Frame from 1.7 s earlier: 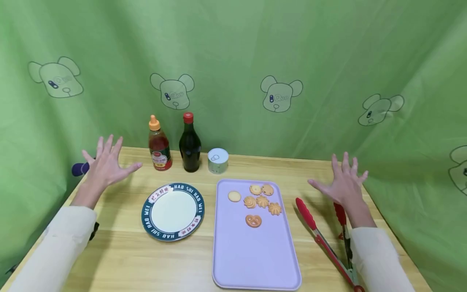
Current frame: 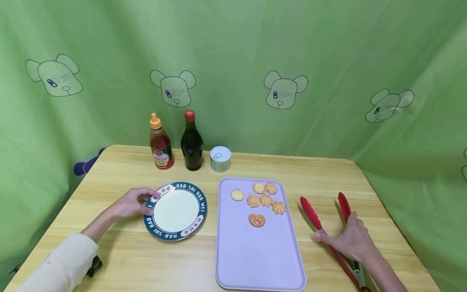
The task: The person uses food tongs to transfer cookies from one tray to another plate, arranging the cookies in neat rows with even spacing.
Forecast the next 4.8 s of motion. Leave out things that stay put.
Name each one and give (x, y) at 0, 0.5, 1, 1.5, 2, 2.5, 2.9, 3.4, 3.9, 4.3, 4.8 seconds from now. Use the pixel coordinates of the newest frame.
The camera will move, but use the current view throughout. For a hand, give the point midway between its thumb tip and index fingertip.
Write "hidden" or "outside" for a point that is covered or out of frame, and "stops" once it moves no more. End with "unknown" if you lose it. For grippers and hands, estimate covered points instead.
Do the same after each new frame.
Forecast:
red-tipped metal tongs: (341, 238) (342, 239) (339, 232) (331, 215) (310, 202) (289, 200) (278, 201) (271, 202) (273, 203) (269, 198) (249, 192)
plain round cookie: (237, 195) (237, 195) (237, 195) (237, 195) (237, 195) (237, 195) (237, 195) (237, 195) (237, 193) (233, 189) (214, 185)
right hand: (346, 221) (345, 234) (342, 229) (332, 211) (313, 202) (293, 198) (282, 199) (275, 201) (276, 202) (271, 198) (253, 194)

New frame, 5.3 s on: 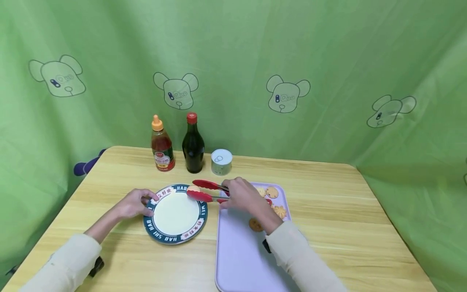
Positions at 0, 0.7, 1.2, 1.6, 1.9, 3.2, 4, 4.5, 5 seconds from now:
red-tipped metal tongs: (228, 195) (207, 201) (204, 203) (216, 201) (238, 204) (298, 231) (303, 238) (300, 233) (282, 221)
plain round cookie: (194, 190) (174, 198) stops
pretzel-shaped cookie: (255, 225) (255, 225) (255, 225) (255, 225) (255, 225) (255, 225) (258, 224) (255, 217) (239, 209)
right hand: (232, 197) (212, 203) (210, 204) (222, 204) (242, 206) (299, 229) (303, 238) (300, 231) (285, 219)

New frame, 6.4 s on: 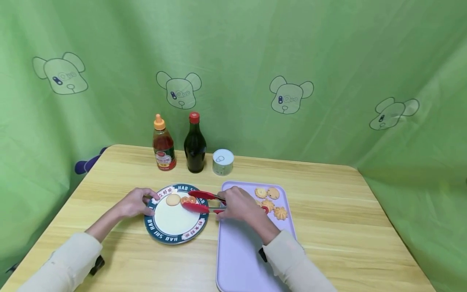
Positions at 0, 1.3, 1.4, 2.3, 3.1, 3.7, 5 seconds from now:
red-tipped metal tongs: (224, 205) (269, 208) (275, 209) (294, 216) (292, 214) (276, 203) (212, 204)
swirl cookie: (255, 205) (255, 205) (255, 205) (255, 205) (255, 202) (239, 193) (177, 201)
right hand: (229, 208) (273, 208) (277, 208) (295, 215) (294, 212) (278, 203) (217, 206)

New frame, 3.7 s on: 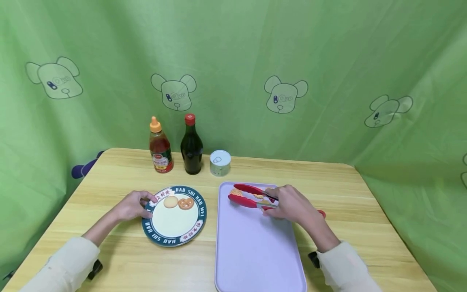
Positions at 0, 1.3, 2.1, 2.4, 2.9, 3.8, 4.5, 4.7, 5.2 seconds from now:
red-tipped metal tongs: (273, 203) (209, 205) (194, 212) (196, 210) (221, 209) (279, 210) (301, 218) stops
swirl cookie: (236, 193) (174, 202) (161, 213) stops
right hand: (275, 202) (215, 207) (199, 215) (202, 212) (226, 210) (282, 209) (303, 216) stops

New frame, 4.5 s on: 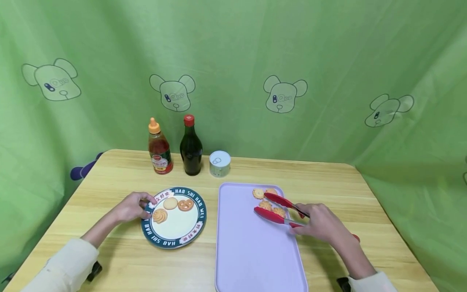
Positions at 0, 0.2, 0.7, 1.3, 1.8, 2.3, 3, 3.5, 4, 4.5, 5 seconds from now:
red-tipped metal tongs: (301, 218) (303, 220) (304, 220) (298, 215) (275, 210) (251, 206) (221, 214) (213, 217) (212, 216) (228, 216) (257, 218)
flower-shaped cookie: (265, 207) (265, 207) (266, 206) (258, 201) (237, 198) (213, 197) (184, 209) (176, 214) stops
right hand: (303, 217) (305, 219) (305, 218) (298, 213) (277, 208) (253, 208) (226, 215) (216, 218) (217, 216) (232, 216) (259, 217)

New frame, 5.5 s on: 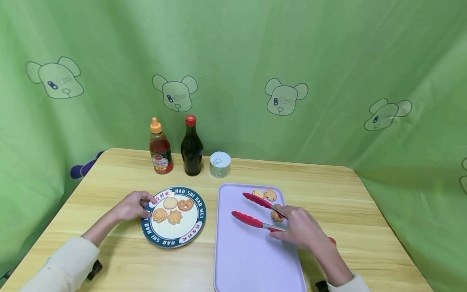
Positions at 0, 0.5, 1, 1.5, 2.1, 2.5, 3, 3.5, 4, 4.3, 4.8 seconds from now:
red-tipped metal tongs: (281, 221) (302, 225) (314, 229) (315, 228) (314, 230) (315, 232) (301, 227) (278, 218) (248, 214) (236, 215) (226, 219)
flower-shaped cookie: (277, 216) (277, 216) (277, 216) (277, 216) (277, 215) (276, 215) (263, 211) (241, 205) (212, 205) (198, 208) (191, 215)
right hand: (283, 219) (302, 221) (311, 227) (313, 227) (312, 229) (312, 229) (300, 224) (278, 216) (250, 214) (238, 216) (229, 220)

